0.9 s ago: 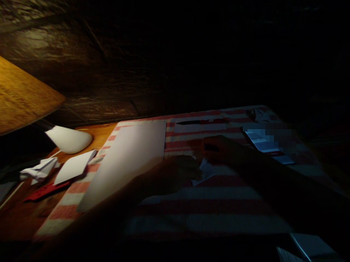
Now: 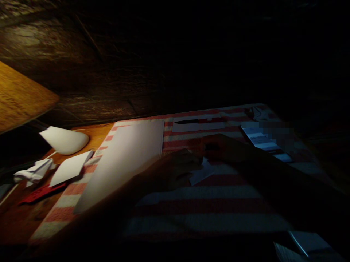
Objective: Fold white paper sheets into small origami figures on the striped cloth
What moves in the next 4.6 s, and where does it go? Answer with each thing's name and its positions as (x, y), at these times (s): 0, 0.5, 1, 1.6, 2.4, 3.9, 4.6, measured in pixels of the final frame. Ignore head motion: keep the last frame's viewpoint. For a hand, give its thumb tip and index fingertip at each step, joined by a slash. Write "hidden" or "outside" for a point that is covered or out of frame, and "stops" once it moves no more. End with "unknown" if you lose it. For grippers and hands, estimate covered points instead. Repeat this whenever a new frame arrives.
left hand: (192, 175)/(204, 170) (192, 176)/(203, 171) (193, 176)/(202, 172) (192, 176)/(200, 172) (186, 162)/(196, 158) (193, 163)/(190, 164) (192, 163)/(193, 159)

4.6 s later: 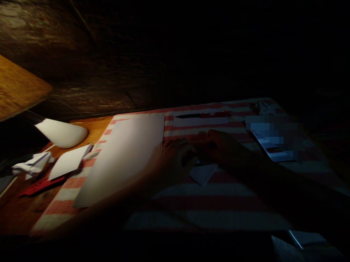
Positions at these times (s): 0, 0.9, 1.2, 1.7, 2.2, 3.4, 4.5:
left hand: (193, 159)/(194, 155) (190, 159)/(195, 153) (190, 157)/(193, 150) (193, 156)/(198, 151) (192, 155)/(198, 151) (192, 155)/(198, 153) (193, 156)/(197, 142)

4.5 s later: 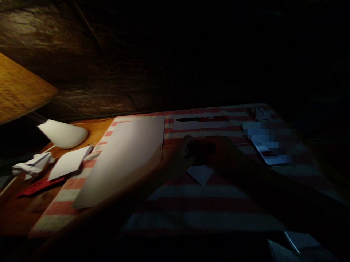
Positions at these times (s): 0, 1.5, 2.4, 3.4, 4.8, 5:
partly folded white origami paper: (200, 170) (193, 159) (193, 154) stops
left hand: (192, 158)/(196, 145) (198, 151)/(184, 152) (195, 149)/(192, 150) (194, 149)/(186, 154) (195, 149)/(187, 146) (195, 149)/(192, 143)
right hand: (201, 153)/(200, 154) (201, 146)/(201, 149) (202, 144)/(202, 146) (197, 148)/(201, 152) (195, 151)/(201, 155) (195, 150)/(201, 155)

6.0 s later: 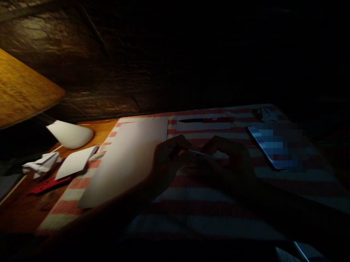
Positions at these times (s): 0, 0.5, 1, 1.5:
partly folded white origami paper: (199, 154) (200, 155) (198, 176) (198, 174)
left hand: (195, 154)/(190, 155) (196, 154)/(189, 156) (196, 158)/(186, 165) (201, 159)/(189, 166)
right hand: (196, 157)/(203, 162) (195, 157)/(203, 163) (193, 166)/(203, 165) (198, 177)/(200, 173)

